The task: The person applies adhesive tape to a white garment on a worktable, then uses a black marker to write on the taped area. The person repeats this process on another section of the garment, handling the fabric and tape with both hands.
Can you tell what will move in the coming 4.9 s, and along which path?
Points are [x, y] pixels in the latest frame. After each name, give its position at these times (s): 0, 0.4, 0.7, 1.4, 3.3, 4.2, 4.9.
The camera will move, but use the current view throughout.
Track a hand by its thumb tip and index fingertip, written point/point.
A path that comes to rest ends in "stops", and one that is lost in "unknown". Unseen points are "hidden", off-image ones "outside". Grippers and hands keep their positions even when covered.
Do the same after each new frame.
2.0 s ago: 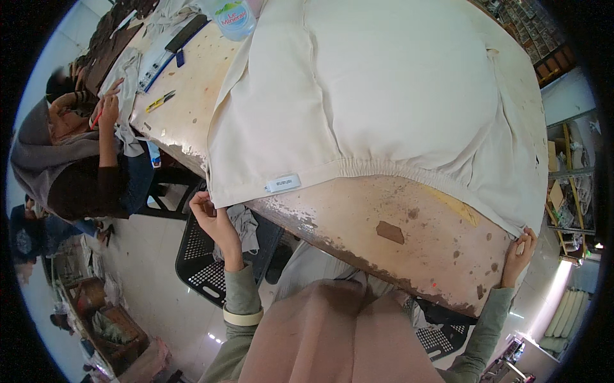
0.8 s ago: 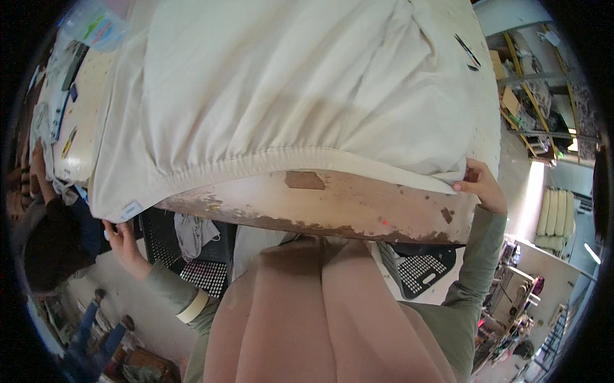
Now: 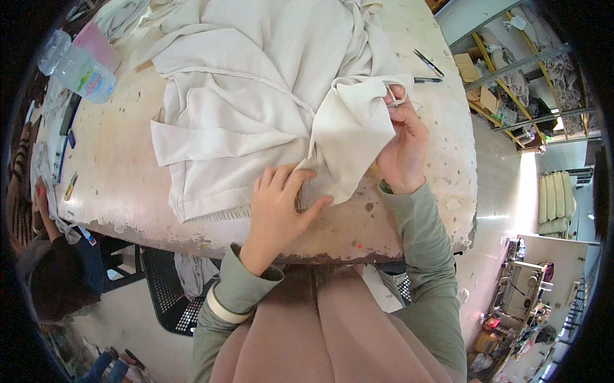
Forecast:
white garment: [278, 110] [285, 104] [278, 92] [268, 83] [288, 67] [255, 84] [254, 76]
roll of masking tape: [226, 308] [222, 313] [233, 319] [236, 318] [174, 295] [184, 327] [154, 334]
left hand: [316, 192]/[312, 175] [274, 173]/[268, 159] [270, 148]/[239, 128] [285, 161]/[273, 146] [98, 165]/[94, 161] [227, 197]/[230, 187] [139, 190]/[124, 196]
right hand: [390, 111]/[396, 93] [398, 116]/[402, 96] [362, 127]/[349, 101] [308, 139]/[302, 118] [479, 85]/[495, 79] [376, 112]/[368, 97] [453, 106]/[450, 97]

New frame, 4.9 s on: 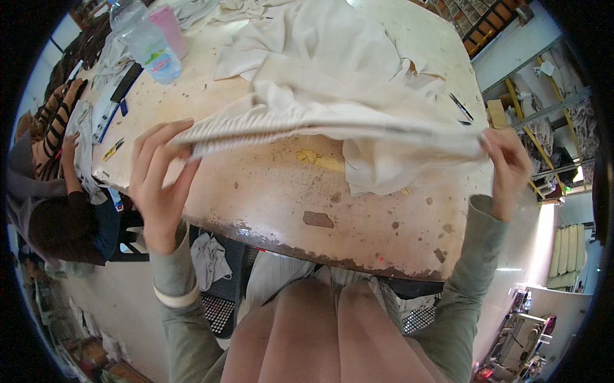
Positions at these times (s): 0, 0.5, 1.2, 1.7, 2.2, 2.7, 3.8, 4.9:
white garment: [331, 96] [330, 143] [321, 128] [331, 132] [328, 126] [328, 135] stops
roll of masking tape: [177, 296] [186, 324] [223, 300] [230, 315] [244, 305] [250, 305] [255, 307] [257, 308]
left hand: [203, 164]/[190, 164] [231, 256]/[230, 250] [303, 197]/[294, 145] [303, 207]/[300, 208] [328, 179]/[322, 172] [347, 191]/[341, 187] [334, 184]/[326, 173] [323, 192]/[326, 188]
right hand: [473, 144]/[472, 136] [402, 201]/[399, 195] [402, 139]/[396, 125] [373, 169]/[372, 156] [342, 185]/[332, 175] [351, 174]/[349, 169] [344, 183]/[345, 171] [338, 203]/[343, 190]

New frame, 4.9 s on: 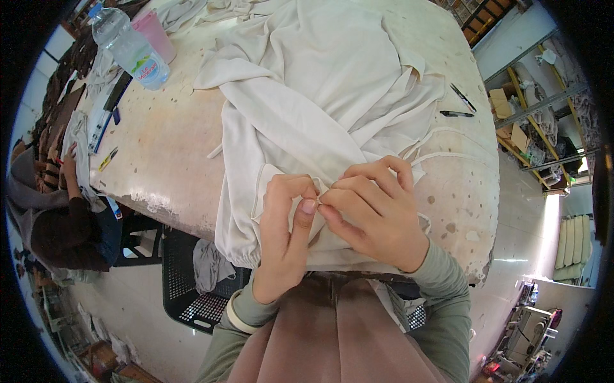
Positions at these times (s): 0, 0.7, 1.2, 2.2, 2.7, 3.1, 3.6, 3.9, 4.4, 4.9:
white garment: [312, 139] [316, 134] [313, 135] [335, 118] [336, 122] [329, 124] [334, 127] stops
roll of masking tape: [245, 321] [244, 321] [245, 320] [216, 278] [214, 264] [213, 265] [211, 262] [211, 264] [214, 267] [239, 321]
left hand: [310, 200]/[314, 195] [308, 190]/[306, 193] [330, 191]/[326, 175] [350, 204]/[355, 175] [352, 198]/[349, 183] [352, 169]/[360, 154] [344, 151]/[350, 155] [344, 158]/[350, 161] [354, 160]/[359, 135] [360, 285]/[380, 263]
right hand: [328, 210]/[331, 197] [326, 208]/[324, 200] [337, 178]/[331, 176] [372, 169]/[375, 160] [367, 156]/[361, 155] [368, 157]/[362, 141] [363, 163]/[356, 146] [367, 173]/[353, 164] [426, 137]/[423, 133] [452, 162]/[445, 150]

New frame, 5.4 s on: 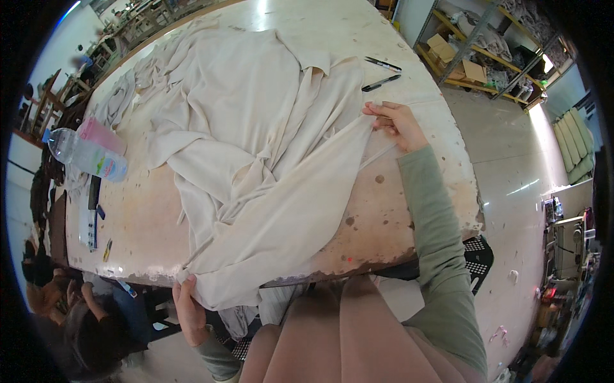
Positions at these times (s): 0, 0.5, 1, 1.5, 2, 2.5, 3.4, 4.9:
white garment: [254, 168] [247, 164] [248, 158] [254, 163] [253, 163] [254, 161] [248, 167] [223, 152]
roll of masking tape: [228, 379] [202, 336] [201, 313] [203, 313] [202, 312] [203, 312] [195, 341] [221, 349]
left hand: [190, 275]/[189, 263] [247, 223]/[242, 198] [289, 184]/[276, 166] [298, 189]/[296, 186] [298, 189]/[299, 186] [299, 192]/[302, 192] [224, 229]/[223, 227] [205, 258]/[201, 224]
right hand: [373, 104]/[369, 108] [307, 162]/[306, 175] [295, 175]/[294, 179] [299, 176]/[301, 177] [302, 170]/[302, 176] [302, 169]/[302, 171] [448, 87]/[446, 86] [282, 167]/[281, 159]

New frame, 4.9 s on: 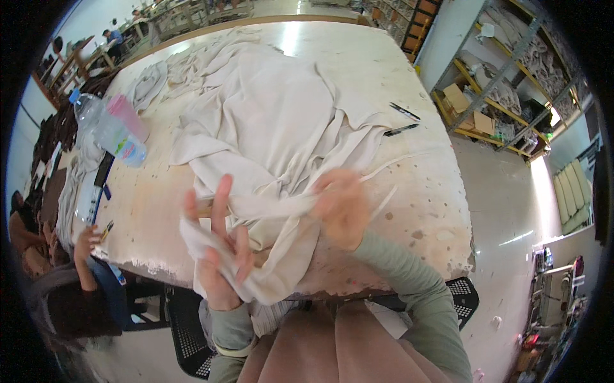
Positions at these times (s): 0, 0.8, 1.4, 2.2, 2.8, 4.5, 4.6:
white garment: [273, 168] [271, 170] [267, 178] [273, 177] [253, 183] [256, 193] [244, 189]
roll of masking tape: [235, 349] [237, 357] [233, 357] [225, 343] [176, 332] [207, 344] [204, 335]
left hand: [235, 260]/[236, 228] [262, 255]/[265, 232] [248, 237]/[263, 234] [214, 221]/[226, 214] [62, 211]/[64, 198] [180, 196]/[191, 183] [184, 181]/[194, 166]
right hand: [324, 192]/[322, 185] [262, 228]/[254, 230] [273, 242]/[251, 217] [277, 207]/[269, 208] [368, 174]/[373, 169] [354, 124]/[346, 113] [349, 123]/[342, 111]

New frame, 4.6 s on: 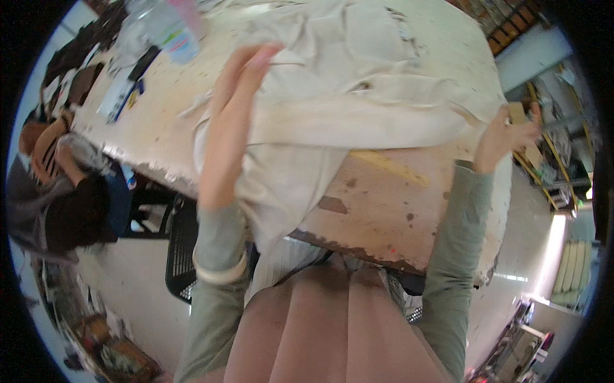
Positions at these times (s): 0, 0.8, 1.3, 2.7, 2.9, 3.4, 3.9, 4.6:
white garment: [312, 110] [325, 89] stops
roll of masking tape: [221, 270] [324, 148] [309, 159] [310, 144] [308, 145] [305, 166] [313, 174] [277, 191]
left hand: [259, 72]/[273, 62] [356, 158]/[388, 148] [317, 186]/[313, 176] [329, 184]/[326, 171] [324, 186]/[322, 173] [319, 210]/[319, 193] [318, 211]/[317, 186] [296, 222]/[302, 219]
right hand: [455, 88]/[448, 74] [327, 176]/[358, 118] [352, 128]/[349, 104] [337, 175]/[338, 153] [333, 173]/[337, 160] [325, 200]/[328, 183] [337, 180]/[338, 167] [329, 169]/[330, 173]

